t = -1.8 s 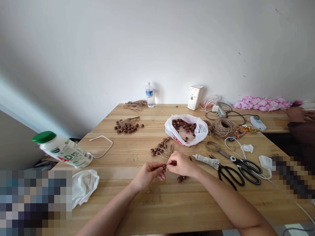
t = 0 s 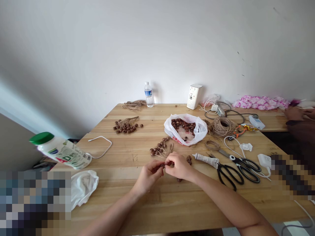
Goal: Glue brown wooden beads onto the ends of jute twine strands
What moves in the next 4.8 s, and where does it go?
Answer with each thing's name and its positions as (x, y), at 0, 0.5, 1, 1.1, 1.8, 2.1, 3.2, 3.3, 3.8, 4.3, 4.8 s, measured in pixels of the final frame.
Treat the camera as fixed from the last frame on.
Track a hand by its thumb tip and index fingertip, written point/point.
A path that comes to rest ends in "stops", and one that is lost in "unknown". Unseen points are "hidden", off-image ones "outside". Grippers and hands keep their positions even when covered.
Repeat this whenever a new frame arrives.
left hand: (164, 168)/(168, 164) (162, 168)/(166, 165) (163, 166)/(165, 165) (164, 166)/(165, 165) (165, 168)/(166, 166) (164, 168)/(165, 166) (164, 165)/(167, 164) (163, 165)/(166, 164) (160, 163)/(162, 162) (160, 164)/(162, 162) (160, 165)/(163, 164)
right hand: (167, 166)/(166, 167) (166, 167)/(166, 168) (166, 165)/(166, 164) (166, 165)/(166, 163) (166, 167)/(166, 163) (167, 167)/(166, 163) (169, 164)/(167, 164) (168, 163)/(167, 164) (164, 190)/(164, 185) (160, 180)/(157, 182) (164, 187)/(163, 188)

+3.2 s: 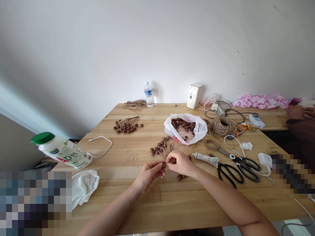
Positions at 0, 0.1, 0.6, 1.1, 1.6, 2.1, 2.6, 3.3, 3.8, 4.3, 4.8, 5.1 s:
left hand: (164, 164)/(167, 163) (163, 164)/(166, 163) (160, 163)/(162, 161) (160, 163)/(162, 162) (161, 164)/(163, 163) (161, 165)/(164, 165) (161, 166)/(165, 166) (163, 167)/(165, 167) (164, 168)/(167, 169) (167, 169)/(167, 173) (168, 172)/(169, 173) (166, 170)/(169, 168)
right hand: (169, 163)/(167, 164) (169, 162)/(167, 163) (164, 189)/(165, 184) (161, 179)/(158, 181) (164, 186)/(163, 187) (167, 185)/(165, 185) (168, 188)/(169, 192) (172, 187)/(173, 188) (170, 172)/(169, 171) (167, 172)/(170, 173) (167, 172)/(169, 172) (168, 171)/(171, 174)

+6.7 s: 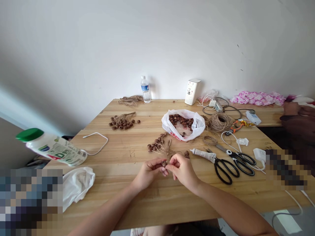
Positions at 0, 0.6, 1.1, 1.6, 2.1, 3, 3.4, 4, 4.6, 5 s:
left hand: (165, 169)/(168, 161) (164, 164)/(167, 164) (164, 165)/(168, 168) (165, 165)/(168, 168) (166, 168)/(170, 169) (164, 163)/(168, 165) (165, 165)/(169, 165) (165, 167)/(169, 164) (165, 166)/(168, 164) (164, 165)/(167, 163)
right hand: (167, 165)/(170, 165) (169, 166)/(163, 163) (169, 169)/(164, 166) (169, 168)/(164, 166) (167, 169)/(163, 169) (166, 168)/(166, 162) (166, 169)/(166, 163) (167, 167)/(166, 166) stops

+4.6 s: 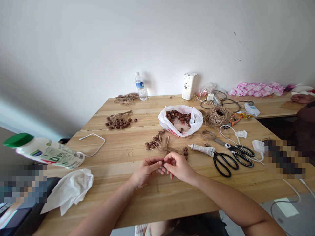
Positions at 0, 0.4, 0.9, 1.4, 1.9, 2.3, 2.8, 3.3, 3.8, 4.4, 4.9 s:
left hand: (162, 163)/(166, 161) (162, 162)/(165, 159) (162, 162)/(164, 158) (161, 161)/(164, 157) (164, 164)/(166, 159) (164, 164)/(166, 160) (163, 165)/(167, 161) (162, 164)/(167, 160) (163, 164)/(162, 158) (162, 163)/(162, 156) (161, 161)/(161, 155)
right hand: (165, 165)/(165, 162) (164, 165)/(166, 163) (164, 165)/(166, 164) (166, 164)/(164, 164) (167, 165)/(165, 164) (167, 165)/(164, 164) (167, 166)/(164, 167) (166, 166)/(162, 164) (167, 166)/(162, 165) (167, 165)/(164, 160) (174, 154)/(174, 152)

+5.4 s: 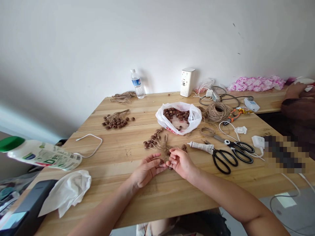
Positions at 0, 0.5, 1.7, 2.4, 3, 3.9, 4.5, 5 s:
left hand: (160, 161)/(161, 155) (159, 160)/(156, 153) (158, 158)/(153, 152) stops
right hand: (171, 152)/(172, 151) (182, 138)/(182, 135) (187, 162)/(182, 155) (186, 163)/(181, 156) (185, 159)/(183, 155) (181, 155)/(182, 155) (182, 159)/(182, 155) (184, 157)/(184, 156)

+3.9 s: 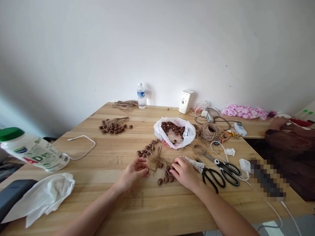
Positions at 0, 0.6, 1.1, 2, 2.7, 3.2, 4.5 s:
right hand: (172, 169)/(173, 170) (173, 174)/(173, 169) (174, 172)/(175, 170) (174, 171)/(175, 171) (183, 166)/(176, 163) (182, 163)/(177, 163) (180, 170)/(175, 162)

